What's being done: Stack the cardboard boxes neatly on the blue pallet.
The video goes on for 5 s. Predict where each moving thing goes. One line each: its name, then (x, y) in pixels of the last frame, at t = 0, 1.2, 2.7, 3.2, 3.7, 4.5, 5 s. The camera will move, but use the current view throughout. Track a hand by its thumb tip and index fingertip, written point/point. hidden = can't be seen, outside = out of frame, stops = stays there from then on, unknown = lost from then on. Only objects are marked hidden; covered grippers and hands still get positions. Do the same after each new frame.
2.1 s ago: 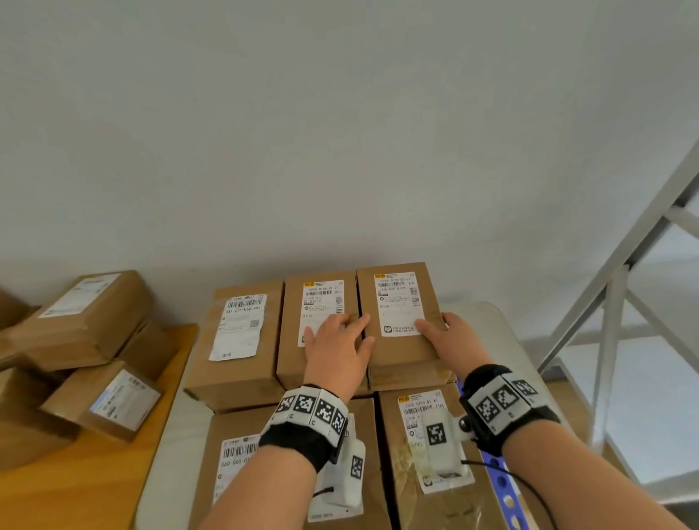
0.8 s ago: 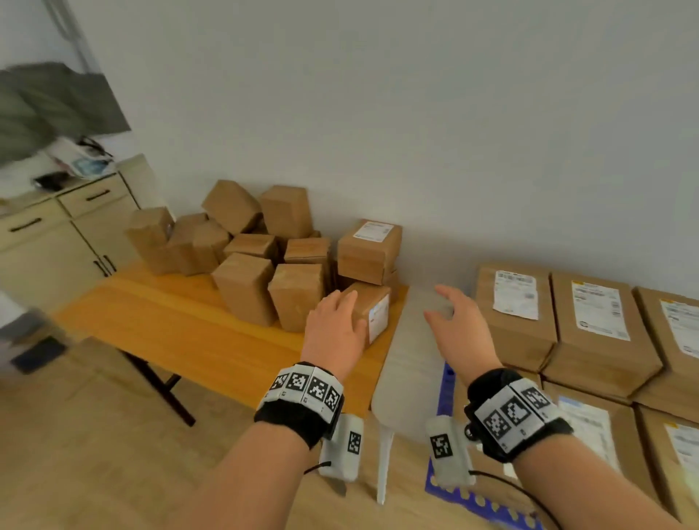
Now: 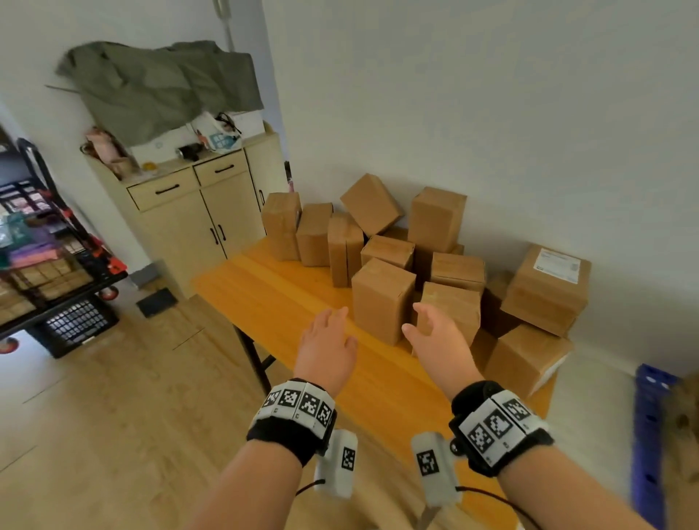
cardboard box with yellow-marked white label: (282, 224) (282, 224) (258, 251) (272, 297) (268, 280) (367, 271) (647, 472)
left hand: (351, 334)/(344, 305) (250, 206)/(253, 197) (240, 238)/(234, 250) (250, 293)/(244, 299) (249, 281)/(246, 282) (333, 275)/(337, 261) (587, 471)/(573, 439)
right hand: (405, 322)/(415, 299) (275, 210)/(292, 210) (261, 245)/(270, 249) (274, 295)/(290, 298) (265, 281)/(279, 285) (366, 297)/(390, 299) outside

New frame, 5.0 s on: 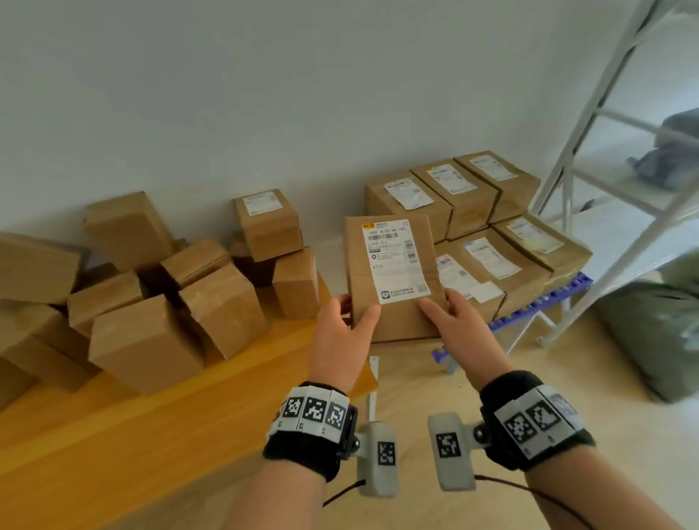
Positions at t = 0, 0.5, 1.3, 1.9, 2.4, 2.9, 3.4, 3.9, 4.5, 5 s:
cardboard box with yellow-marked white label: (393, 275) (445, 266) (431, 266) (425, 266) (424, 263) (447, 256) stops
cardboard box with blue-marked white label: (11, 382) (11, 382) (11, 382) (11, 382) (11, 382) (11, 382) (11, 382) (11, 382) (11, 382) outside
left hand: (378, 302)/(360, 294) (449, 264)/(434, 276) (464, 264)/(446, 270) (482, 262)/(443, 259) (478, 260)/(440, 258) (367, 262)/(318, 258) (54, 447)/(7, 448) outside outside outside
right hand: (420, 296)/(423, 288) (492, 248)/(491, 252) (488, 246)/(485, 247) (492, 244)/(485, 253) (498, 229)/(496, 229) (415, 226)/(410, 216) (166, 357)/(175, 335) (9, 406)/(31, 380) outside outside

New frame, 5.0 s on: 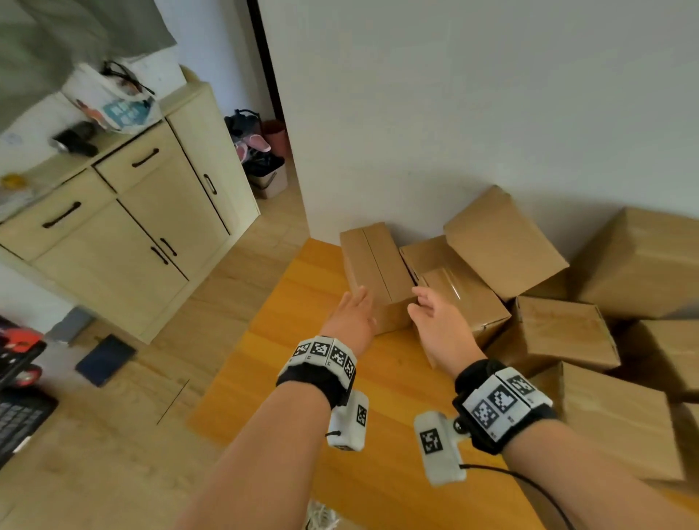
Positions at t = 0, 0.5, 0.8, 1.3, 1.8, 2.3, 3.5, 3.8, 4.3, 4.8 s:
cardboard box with blue-marked white label: (376, 273) (349, 276) (336, 288) (328, 294) (323, 322) (341, 326) (410, 267) (609, 346) outside hidden
left hand: (368, 317)/(371, 290) (326, 301)/(330, 290) (312, 299)/(311, 302) (280, 292)/(286, 290) (272, 299)/(276, 274) (287, 328)/(278, 296) (367, 249)/(352, 244) (574, 329)/(527, 304) outside unknown
right hand: (412, 302)/(412, 285) (390, 292)/(396, 279) (358, 299)/(376, 287) (329, 319)/(367, 292) (345, 315)/(379, 299) (355, 326)/(405, 318) (422, 279)/(444, 267) (690, 403)/outside unknown

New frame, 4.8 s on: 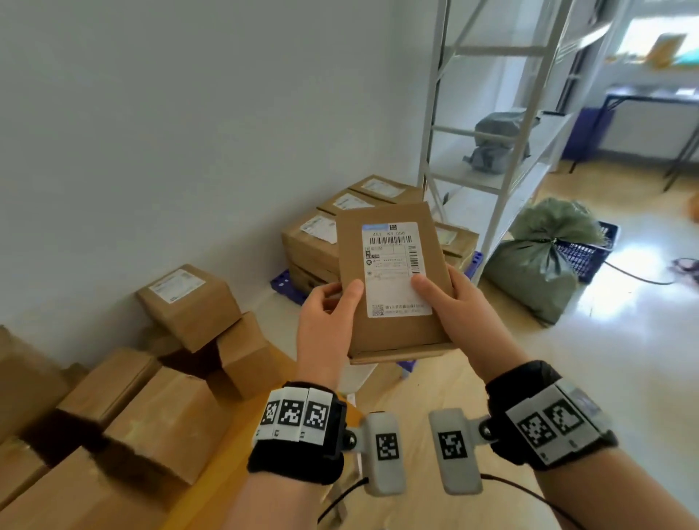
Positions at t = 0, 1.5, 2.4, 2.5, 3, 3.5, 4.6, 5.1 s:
cardboard box with blue-marked white label: (393, 280) (447, 205) (426, 230) (426, 230) (422, 234) (422, 234) hidden hidden
left hand: (356, 276)/(347, 280) (421, 210)/(428, 234) (420, 238)/(404, 234) (420, 238)/(404, 234) (397, 234)/(377, 223) (288, 376)/(247, 365) outside outside
right hand: (413, 272)/(417, 262) (448, 194)/(444, 201) (427, 220)/(423, 227) (427, 221)/(424, 226) (422, 197)/(413, 187) (324, 298)/(309, 281) outside outside

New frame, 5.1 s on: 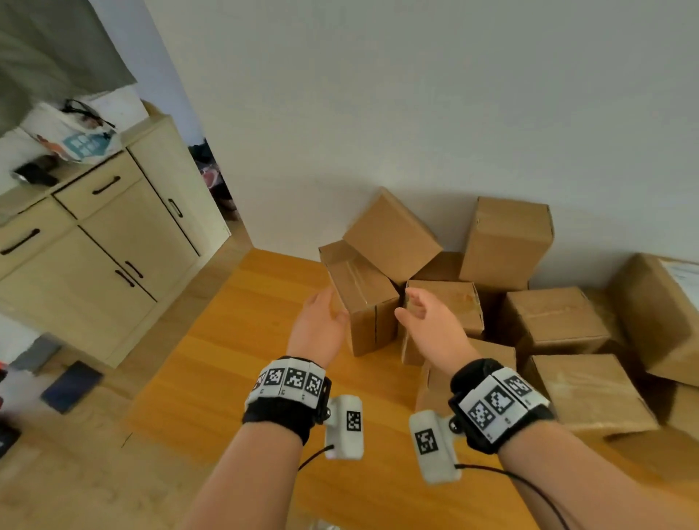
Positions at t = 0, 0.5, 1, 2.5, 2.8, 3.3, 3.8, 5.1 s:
taped cardboard box with red-marked label: (365, 301) (364, 303) (349, 334) (357, 443) (337, 434) (337, 434) (337, 434) hidden
small cardboard box with yellow-marked label: (661, 317) (661, 317) (661, 317) (661, 317) (661, 317) (661, 317) (661, 317) outside
left hand: (342, 306)/(337, 279) (338, 289)/(335, 261) (319, 308)/(316, 301) (351, 440)/(350, 399) (460, 430)/(464, 386) (620, 431)/(609, 383) outside/(681, 319) outside
right hand: (397, 307)/(405, 284) (370, 298)/(392, 279) (357, 329)/(378, 312) (433, 484)/(438, 453) (536, 495)/(537, 467) outside outside unknown

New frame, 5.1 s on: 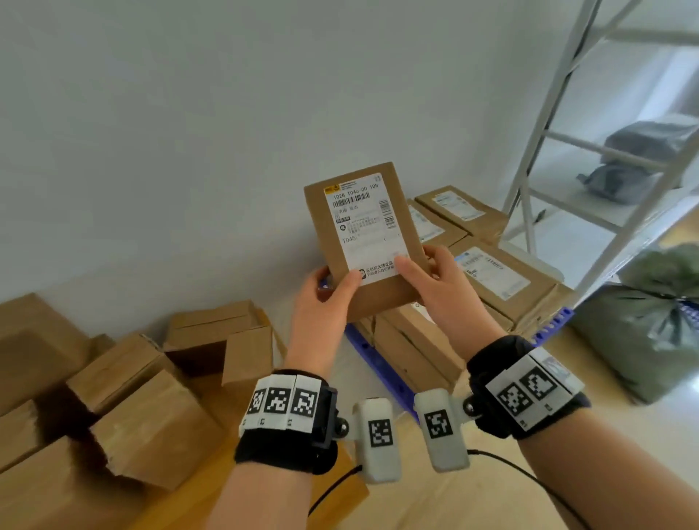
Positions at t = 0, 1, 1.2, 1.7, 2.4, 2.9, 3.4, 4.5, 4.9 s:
small cardboard box with yellow-marked label: (366, 238) (562, 218) (548, 233) (523, 260) (515, 262) (521, 258) (512, 260) (520, 263) (520, 263)
cardboard box with yellow-marked white label: (461, 211) (461, 211) (461, 211) (461, 211) (461, 211) (461, 211) (461, 211) (453, 212) (441, 217)
left hand: (358, 267)/(340, 260) (570, 229)/(551, 233) (558, 239)/(537, 246) (541, 255)/(511, 244) (544, 263)/(522, 251) (550, 253)/(517, 242) (504, 288)/(459, 289) (492, 220)/(466, 216) (468, 228)/(451, 230)
right hand: (398, 255)/(409, 245) (617, 210)/(608, 207) (593, 220)/(588, 222) (560, 246)/(549, 251) (550, 250)/(538, 254) (553, 240)/(542, 237) (545, 253)/(539, 236) (522, 204)/(512, 196) (494, 214)/(485, 198)

